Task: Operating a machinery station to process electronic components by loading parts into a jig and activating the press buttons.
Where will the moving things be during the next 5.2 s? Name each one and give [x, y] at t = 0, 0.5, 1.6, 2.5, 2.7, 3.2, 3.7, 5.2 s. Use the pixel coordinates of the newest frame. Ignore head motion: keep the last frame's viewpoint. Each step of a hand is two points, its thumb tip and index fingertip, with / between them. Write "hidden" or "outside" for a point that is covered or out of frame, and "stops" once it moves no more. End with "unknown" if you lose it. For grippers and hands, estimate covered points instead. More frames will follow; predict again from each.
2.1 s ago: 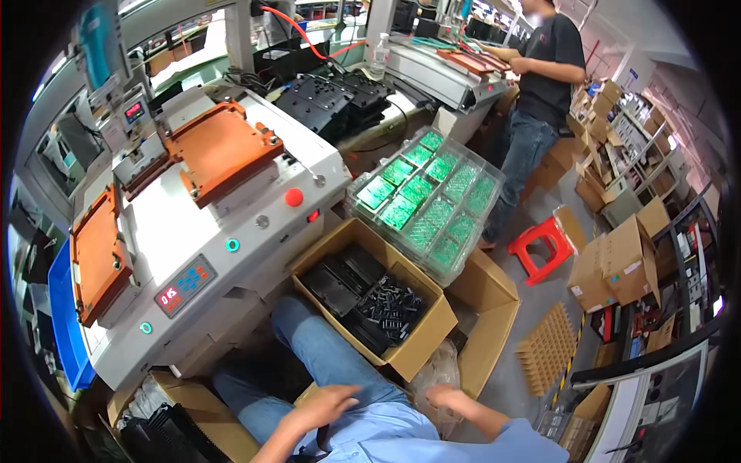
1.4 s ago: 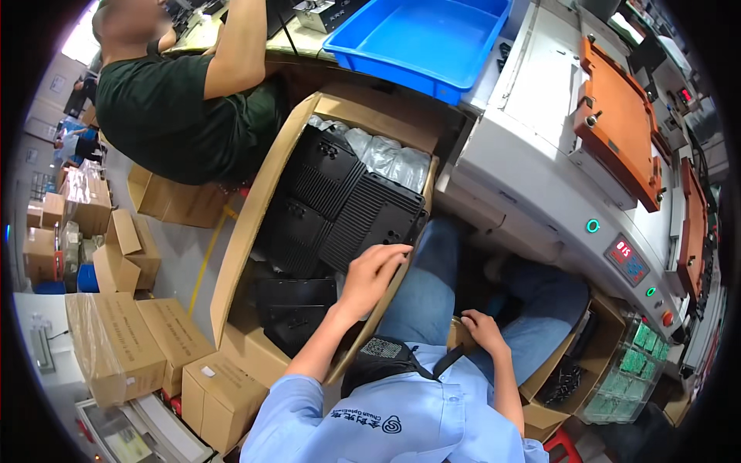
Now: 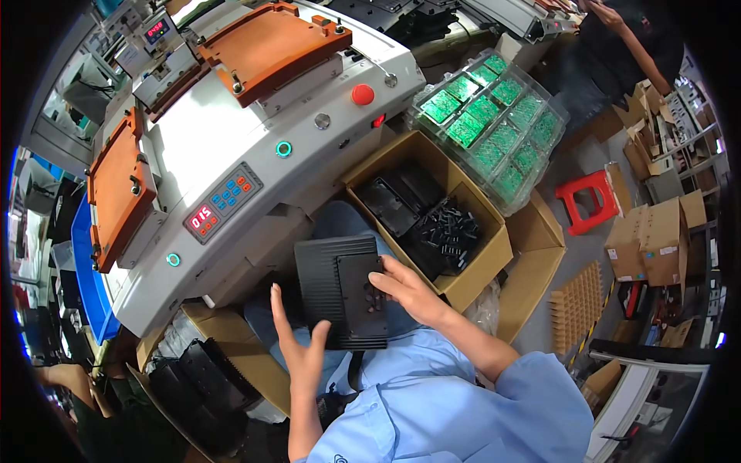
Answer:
black ribbed plastic housing: [339, 292] [323, 303] [340, 293] [347, 301] [353, 321] [360, 338] [339, 308] [358, 290]
flat black cover plate: hidden hidden [521, 152] [451, 172] [360, 274] [328, 300] [284, 304] [318, 306]
small dark button strip: hidden hidden hidden hidden hidden hidden [466, 234] [374, 268]
left hand: [327, 320]/[279, 289] [303, 312]/[295, 294] [327, 302]/[320, 284] [334, 313]/[308, 279] [317, 305]/[333, 300] [319, 311]/[331, 305] [279, 321]/[306, 318] [324, 324]/[334, 309]
right hand: [373, 278]/[361, 270] [450, 228]/[458, 214] [510, 184]/[511, 164] [448, 190]/[443, 175] [384, 273]/[355, 273] [354, 291]/[326, 287] [468, 233]/[470, 225] [371, 277]/[379, 261]

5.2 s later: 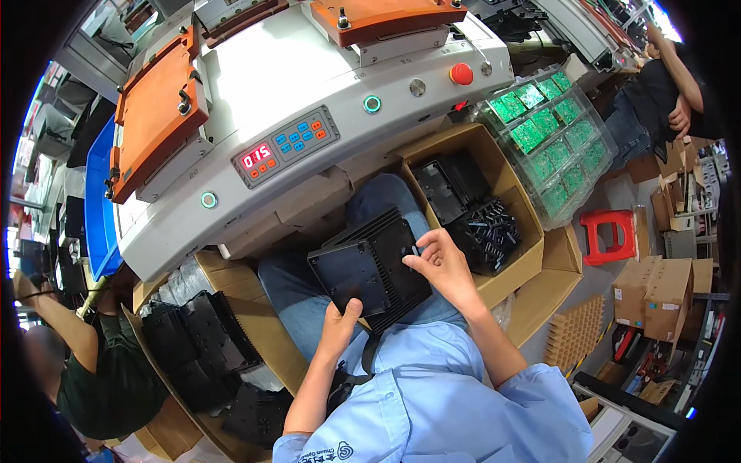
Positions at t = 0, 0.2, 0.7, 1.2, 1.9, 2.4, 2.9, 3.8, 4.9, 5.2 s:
black ribbed plastic housing: [386, 269] [389, 274] [381, 317] [366, 267] [366, 267] [357, 272] [393, 261] outside outside outside
flat black cover plate: [348, 278] [344, 276] [360, 258] [425, 248] [398, 261] [382, 261] hidden hidden hidden hidden
left hand: [353, 298]/[362, 284] [348, 294]/[359, 281] [355, 279]/[367, 284] [358, 277]/[355, 254] [358, 282]/[331, 243] [351, 292]/[305, 265] [358, 297]/[383, 276] outside [422, 10]/outside [421, 11]/outside
right hand: [411, 259]/[421, 244] [407, 259]/[411, 244] [396, 265]/[369, 256] [430, 249]/[430, 231] [386, 266]/[401, 229] [389, 272]/[383, 250] [436, 225]/[424, 186] outside outside [447, 10]/[459, 16]

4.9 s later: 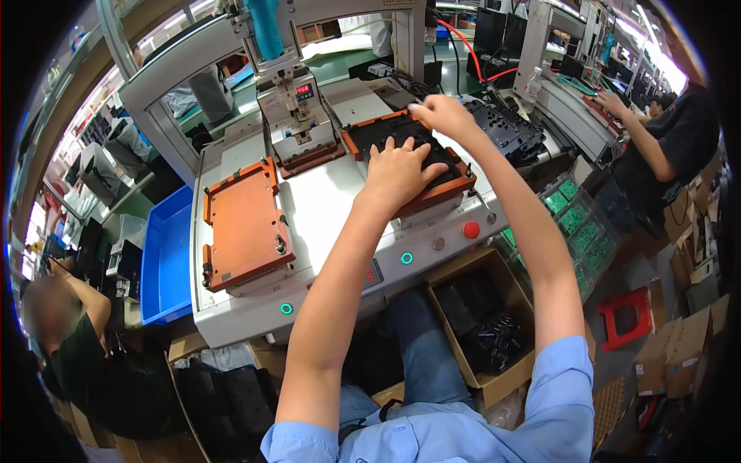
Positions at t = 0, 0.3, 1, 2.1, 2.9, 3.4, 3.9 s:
black ribbed plastic housing: hidden hidden hidden [261, 397] [257, 395] [221, 400] [395, 365]
left hand: [447, 170]/[427, 148] [446, 170]/[427, 147] [384, 192]/[384, 171] [256, 405]/[239, 399] [247, 418]/[232, 402] [224, 422]/[208, 413] [375, 392]/[371, 367]
right hand: [415, 112]/[429, 120] [465, 170]/[474, 172] [439, 239]/[442, 211] [417, 339]/[411, 333] [484, 314]/[483, 308] [500, 331]/[499, 325] [510, 327]/[513, 321]

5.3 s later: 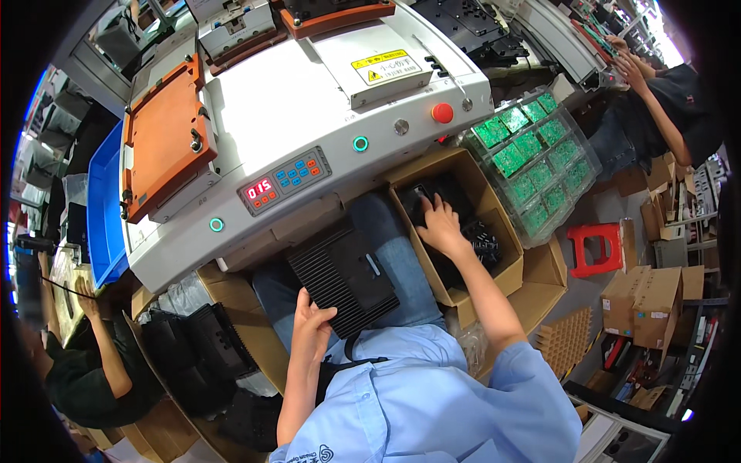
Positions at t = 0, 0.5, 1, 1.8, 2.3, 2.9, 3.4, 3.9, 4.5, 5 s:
black ribbed plastic housing: [343, 279] [351, 280] [356, 261] [379, 305] [208, 191] [159, 119] [160, 121] [150, 129] stops
flat black cover plate: [433, 203] [441, 205] [387, 250] hidden hidden hidden hidden hidden hidden hidden
left hand: [335, 311]/[322, 280] [340, 305]/[328, 277] [360, 297]/[348, 268] [325, 330]/[349, 312] [147, 196]/[150, 159] [177, 115]/[171, 99] [223, 129]/[193, 111] [227, 145]/[190, 114] unknown
right hand: [421, 227]/[428, 196] [448, 203]/[453, 189] [393, 257]/[408, 225] [400, 254]/[378, 238] [229, 95]/[222, 88] [194, 67]/[204, 54] [205, 84]/[212, 74] [209, 56]/[219, 47] [200, 56]/[210, 50] [201, 144]/[202, 131]

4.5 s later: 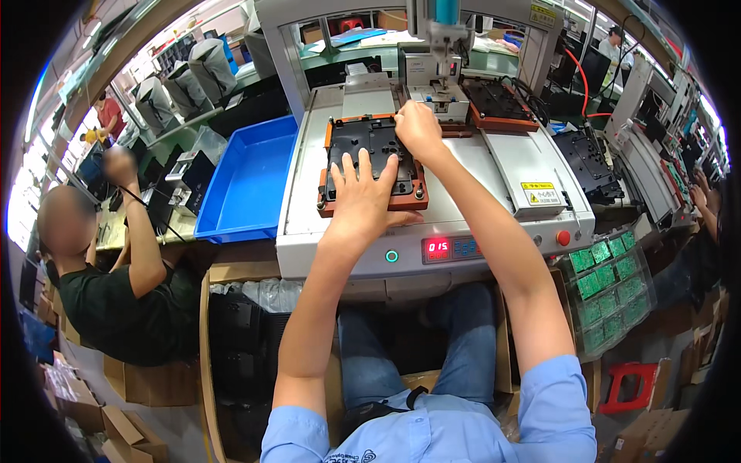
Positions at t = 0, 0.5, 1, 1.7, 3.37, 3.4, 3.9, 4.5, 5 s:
black ribbed plastic housing: [364, 156] [364, 156] [381, 143] stops
black ribbed plastic housing: hidden hidden hidden hidden [276, 354] [277, 351] [448, 353] [471, 344] [470, 346]
right hand: [400, 116]/[407, 115] [407, 193]/[410, 184] [466, 291]/[471, 272] [514, 324]/[515, 314] [554, 313]/[552, 312] [557, 317]/[556, 316] [541, 359]/[542, 351] [544, 355]/[550, 353] [549, 353]/[551, 347]

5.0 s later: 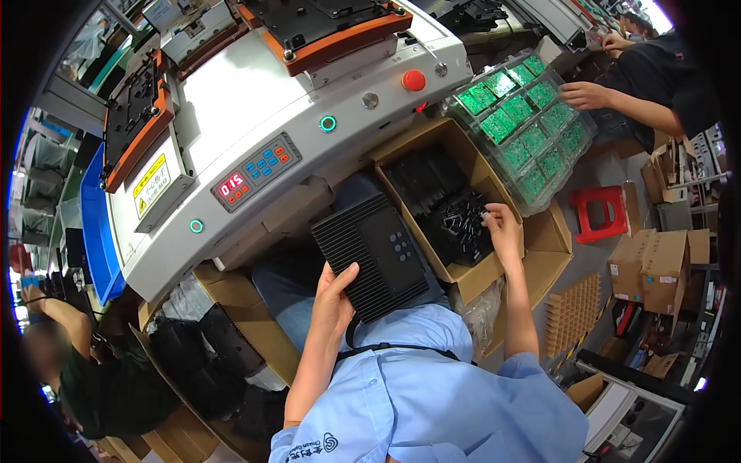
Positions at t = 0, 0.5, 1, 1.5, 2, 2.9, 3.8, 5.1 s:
black ribbed plastic housing: [370, 257] [373, 252] [365, 247] [363, 254] [339, 262] [337, 262] [349, 264] [351, 266]
flat black cover plate: hidden hidden hidden hidden [423, 179] [418, 170] [379, 266] hidden
small dark button strip: [485, 215] [430, 216] [400, 221] [394, 235] [368, 244] [366, 243] hidden hidden
left hand: [355, 266]/[353, 247] [360, 261]/[357, 244] [362, 262]/[355, 240] [359, 274]/[352, 253] [326, 276]/[319, 254] [325, 276]/[318, 256] [338, 258]/[337, 238] [352, 289]/[351, 258]
right hand: [486, 216]/[486, 208] [441, 217]/[431, 208] [408, 229]/[411, 222] [397, 235]/[394, 227] [426, 176]/[436, 162] [411, 183]/[428, 170] [404, 263]/[358, 267] [383, 244]/[375, 246]

